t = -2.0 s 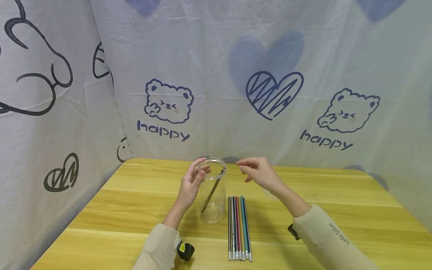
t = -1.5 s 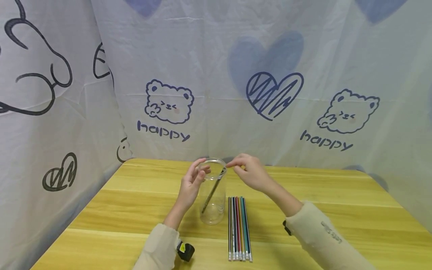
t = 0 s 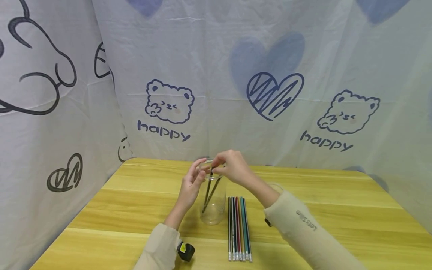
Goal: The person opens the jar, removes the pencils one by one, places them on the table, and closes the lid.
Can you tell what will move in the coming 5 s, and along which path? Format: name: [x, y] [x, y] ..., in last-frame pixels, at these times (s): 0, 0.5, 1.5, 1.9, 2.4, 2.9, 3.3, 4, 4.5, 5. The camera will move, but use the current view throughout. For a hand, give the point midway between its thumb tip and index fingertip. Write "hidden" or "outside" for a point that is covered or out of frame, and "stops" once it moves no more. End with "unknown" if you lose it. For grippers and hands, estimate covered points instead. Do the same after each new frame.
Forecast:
dark blue striped pencil: [208, 189] [209, 184] [222, 164] [229, 156] [236, 145] [244, 141] [254, 141] [254, 165] [251, 185] [253, 195]
right hand: [211, 167] [214, 159] [226, 141] [235, 133] [240, 131] [251, 123] [255, 129] [252, 150] [249, 167] [250, 175]

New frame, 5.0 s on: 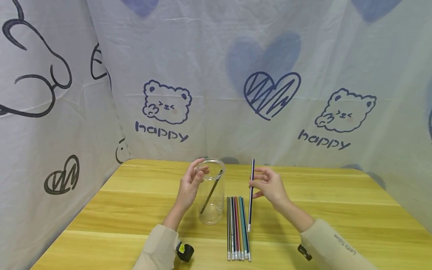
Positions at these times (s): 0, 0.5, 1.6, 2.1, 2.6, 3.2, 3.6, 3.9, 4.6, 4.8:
dark blue striped pencil: [251, 195] [250, 211] [250, 227] stops
right hand: [248, 174] [245, 188] [244, 206] [243, 208] [242, 196] [239, 170] [234, 164] [227, 162] [221, 164] [220, 165]

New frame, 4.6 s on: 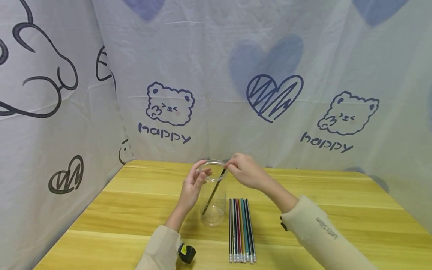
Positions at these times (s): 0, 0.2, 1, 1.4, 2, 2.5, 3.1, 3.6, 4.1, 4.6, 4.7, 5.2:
black and yellow striped pencil: [214, 193] [214, 193] [208, 193] [213, 187] [221, 171] [225, 161] [230, 151] [236, 145] [241, 143] [253, 140] [255, 144] [255, 168]
right hand: [224, 166] [222, 167] [212, 169] [215, 161] [222, 147] [229, 137] [235, 133] [240, 132] [244, 129] [254, 130] [255, 132] [253, 152]

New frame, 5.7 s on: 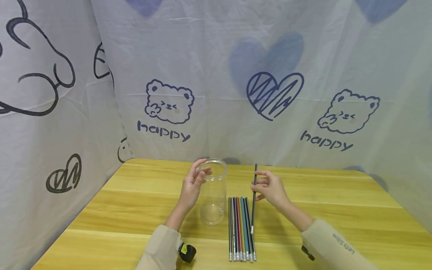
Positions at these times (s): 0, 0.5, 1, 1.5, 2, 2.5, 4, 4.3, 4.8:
black and yellow striped pencil: [254, 199] [254, 217] [256, 226] stops
left hand: [205, 163] [204, 163] [204, 164] [205, 163] [205, 164] [211, 171] stops
right hand: [249, 177] [248, 193] [248, 204] [248, 207] [247, 209] [248, 203] [269, 192] [270, 193] [273, 197]

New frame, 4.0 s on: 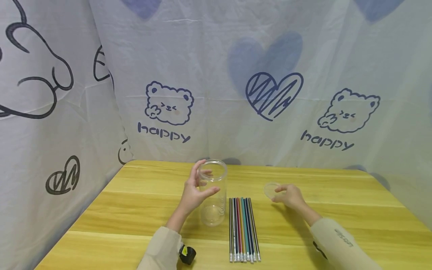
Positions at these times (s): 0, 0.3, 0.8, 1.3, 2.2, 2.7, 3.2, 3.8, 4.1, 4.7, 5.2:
clear plastic jar: [213, 194] [213, 194] [213, 194] [213, 194] [213, 193] [215, 190] [219, 190] [223, 190] stops
clear round jar lid: [274, 191] [274, 191] [274, 192] [280, 197] [278, 189] [278, 183] [280, 181] [275, 173] [264, 173] [251, 174] [247, 176]
left hand: [211, 172] [211, 172] [211, 172] [209, 172] [213, 183] [215, 181] [221, 183] [224, 183] [226, 184] stops
right hand: [270, 193] [270, 193] [274, 198] [274, 202] [274, 183] [276, 179] [276, 175] [268, 165] [257, 165] [243, 168] [238, 168]

